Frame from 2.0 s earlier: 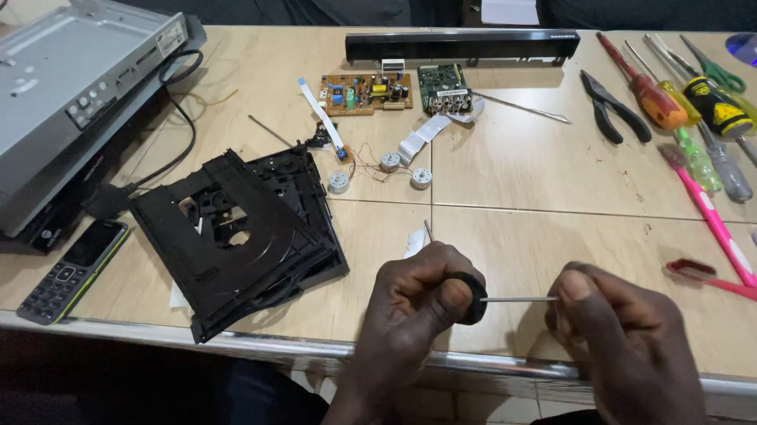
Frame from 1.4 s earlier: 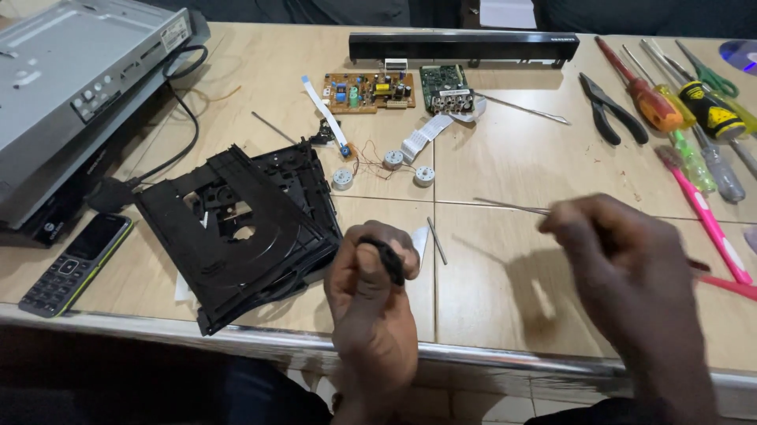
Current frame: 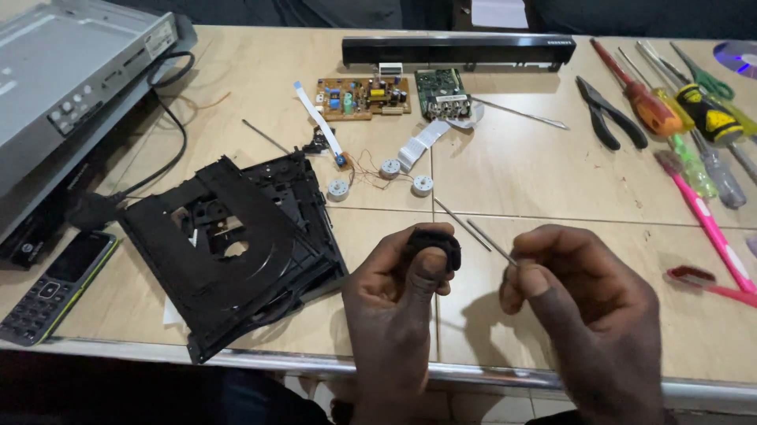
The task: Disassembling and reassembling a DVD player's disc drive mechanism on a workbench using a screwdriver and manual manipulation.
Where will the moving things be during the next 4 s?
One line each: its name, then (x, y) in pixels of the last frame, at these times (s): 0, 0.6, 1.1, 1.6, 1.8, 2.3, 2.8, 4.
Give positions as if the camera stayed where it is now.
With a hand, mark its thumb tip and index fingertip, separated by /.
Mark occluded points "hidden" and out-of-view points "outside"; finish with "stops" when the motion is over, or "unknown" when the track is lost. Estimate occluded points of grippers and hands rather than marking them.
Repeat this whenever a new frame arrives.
small black cloth: (435, 247) (459, 266) (460, 265) (457, 263) (453, 264) (461, 285) (484, 293) (515, 299)
thin metal guide rod: (493, 244) (447, 263) (473, 284) (477, 291) (474, 291) (483, 291) (470, 282) hidden
left hand: (436, 251)/(444, 233) (471, 269)/(470, 269) (468, 262)/(469, 268) (463, 261)/(464, 267) (455, 258)/(460, 265) (450, 268)/(467, 271) (487, 290)/(492, 290) (521, 293)/(514, 320)
right hand: (526, 271)/(518, 251) (484, 286)/(483, 282) (495, 293)/(490, 317) (482, 307)/(497, 318) (486, 307)/(493, 315) (514, 292)/(499, 317) (511, 297)/(495, 357) (525, 262)/(531, 297)

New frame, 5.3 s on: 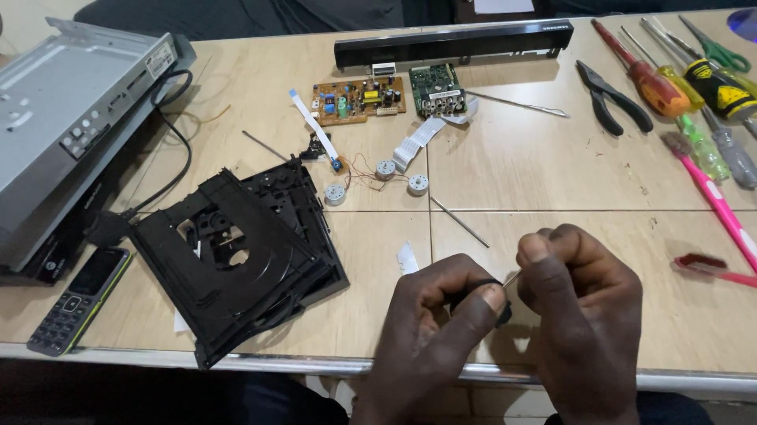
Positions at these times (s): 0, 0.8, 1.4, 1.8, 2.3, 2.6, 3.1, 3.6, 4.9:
small black cloth: (497, 305) (484, 273) (494, 286) (529, 283) (535, 282) (525, 290) (518, 290) (524, 305) (526, 308)
thin metal guide rod: (511, 280) (580, 272) (571, 260) (565, 252) (557, 241) hidden hidden hidden hidden
left hand: (500, 290)/(496, 317) (482, 266)/(504, 258) (482, 275)/(489, 262) (487, 280)/(499, 252) (543, 327)/(522, 266) (510, 288)/(515, 290) (509, 292)/(506, 281) (500, 283)/(506, 284) (522, 290)/(522, 287)
right hand: (525, 244)/(545, 288) (624, 234)/(605, 261) (513, 274)/(508, 286) (585, 244)/(551, 275) (569, 254)/(561, 300) (564, 256)/(540, 273) (539, 282)/(534, 312) (558, 275)/(553, 311) (557, 277)/(549, 296)

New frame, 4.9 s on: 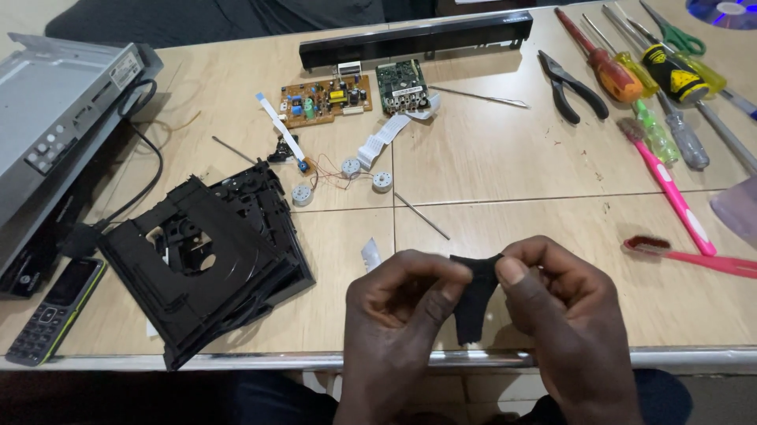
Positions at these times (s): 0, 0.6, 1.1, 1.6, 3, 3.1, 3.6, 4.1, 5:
small black cloth: (474, 295) (462, 276) (468, 285) (477, 297) (472, 311) (470, 310) (484, 305) (490, 317) (456, 304)
thin metal guide rod: hidden (525, 281) (481, 280) hidden hidden hidden hidden hidden hidden
left hand: (464, 278)/(466, 276) (470, 287)/(463, 246) (434, 268)/(445, 226) (483, 296)/(467, 263) (468, 272)/(439, 282) (466, 273)/(433, 285) (459, 288)/(422, 336) (472, 323)/(473, 370) (476, 308)/(463, 310)
right hand: (506, 264)/(501, 283) (537, 269)/(519, 255) (490, 261)/(488, 247) (489, 280)/(480, 265) (469, 317)/(490, 324) (471, 314)/(473, 313) (491, 299)/(488, 296) (526, 297)/(522, 336) (488, 306)/(477, 288)

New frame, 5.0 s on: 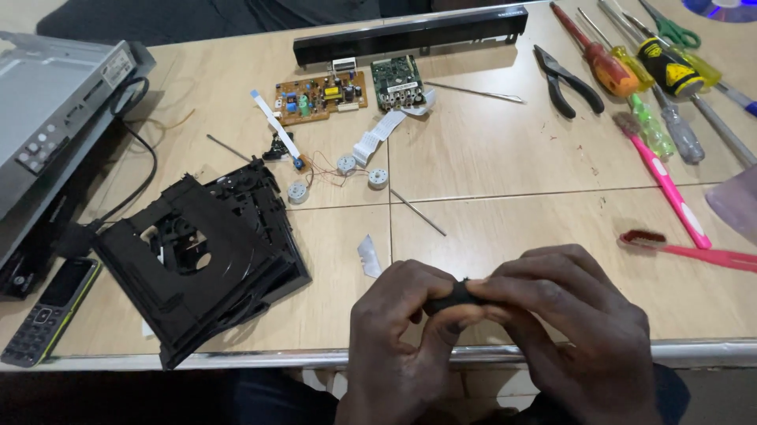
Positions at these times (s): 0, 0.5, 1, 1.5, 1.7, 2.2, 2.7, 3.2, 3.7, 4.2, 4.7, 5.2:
small black cloth: (455, 297) (487, 300) (467, 319) (467, 322) (473, 328) (466, 308) (465, 314) (476, 300) (464, 300) (472, 302) (466, 298) (473, 303)
thin metal guide rod: hidden hidden hidden hidden hidden hidden hidden hidden hidden (497, 302) (478, 294) (476, 298)
left hand: (475, 300)/(462, 303) (465, 302)/(464, 296) (436, 286)/(416, 335) (464, 319)/(448, 308) (450, 305)/(431, 330) (434, 324)/(448, 297) (440, 279)/(424, 336) (436, 289)/(439, 322) (423, 284)/(440, 276) (452, 290)/(449, 287) (431, 283)/(430, 283) (432, 288)/(437, 291)
right hand: (487, 299)/(476, 281) (500, 294)/(494, 292) (472, 320)/(469, 308) (490, 317)/(482, 320) (481, 321)/(475, 317) (486, 317)/(484, 306) (470, 312)/(476, 304) (518, 289)/(497, 317) (500, 299)/(498, 337) (493, 319)/(482, 301) (505, 296)/(502, 293) (502, 313)/(502, 279)

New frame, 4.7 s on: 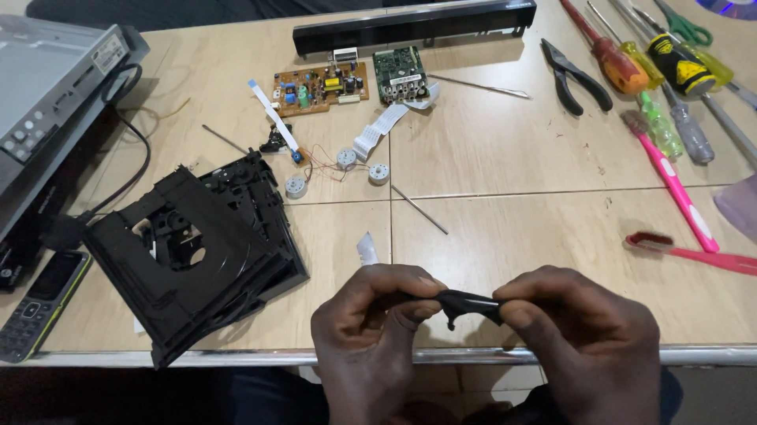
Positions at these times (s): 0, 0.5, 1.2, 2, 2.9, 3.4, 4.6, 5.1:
small black cloth: (467, 306) (475, 312) (478, 307) (488, 312) (495, 261) (498, 262) (521, 263) (521, 263)
thin metal guide rod: (480, 302) (478, 307) (461, 307) (439, 308) (456, 201) (464, 194) (450, 194) (450, 194)
left hand: (432, 291)/(431, 291) (434, 297)/(438, 300) (434, 296)/(433, 290) (463, 309)/(459, 293) (442, 188)/(443, 187) (412, 191)/(435, 197) (120, 282)/(115, 286) (54, 351)/(34, 313)
right hand: (508, 303)/(504, 300) (504, 321)/(505, 285) (507, 290)/(526, 339) (505, 298)/(505, 315) (517, 274)/(523, 270) (525, 282)/(523, 273) (561, 248)/(546, 233) (421, 258)/(418, 243)

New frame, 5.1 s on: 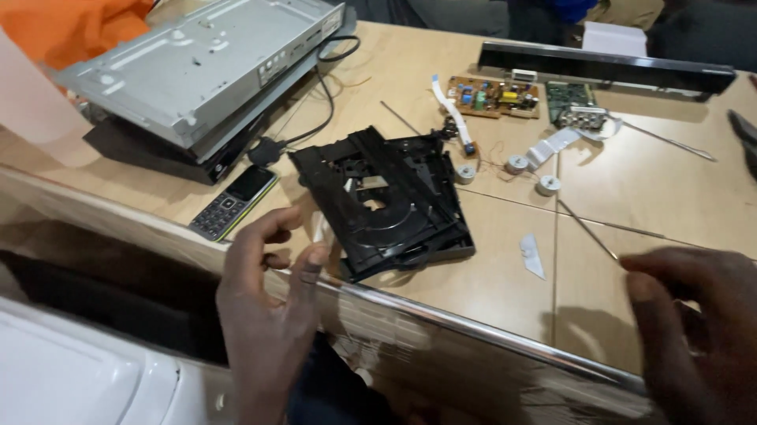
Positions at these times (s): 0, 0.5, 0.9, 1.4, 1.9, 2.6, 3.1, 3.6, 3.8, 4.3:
black plastic disc tray: (367, 198) (365, 201) (367, 202) (392, 163) (450, 30) (393, 94) (394, 107) (383, 106) stops
black plastic disc clamp bracket: hidden hidden hidden (404, 255) (404, 255) (404, 255) (404, 255) (404, 255) (392, 258) (395, 243)
left hand: (317, 245)/(295, 210) (338, 252)/(322, 222) (353, 250)/(340, 220) (348, 229)/(339, 192) (316, 239)/(307, 208) (305, 261)/(308, 245) (323, 279)/(326, 256) (357, 294)/(336, 257) (340, 277)/(340, 260) (332, 272)/(330, 248)
right hand: (639, 277)/(629, 263) (443, 228)/(440, 213) (434, 222)/(429, 207) (457, 182)/(450, 210) (513, 51)/(514, 67) (425, 99)/(430, 103) (426, 117)/(438, 107) (398, 181)/(389, 174) (424, 242)/(413, 230) (450, 226)/(453, 209)

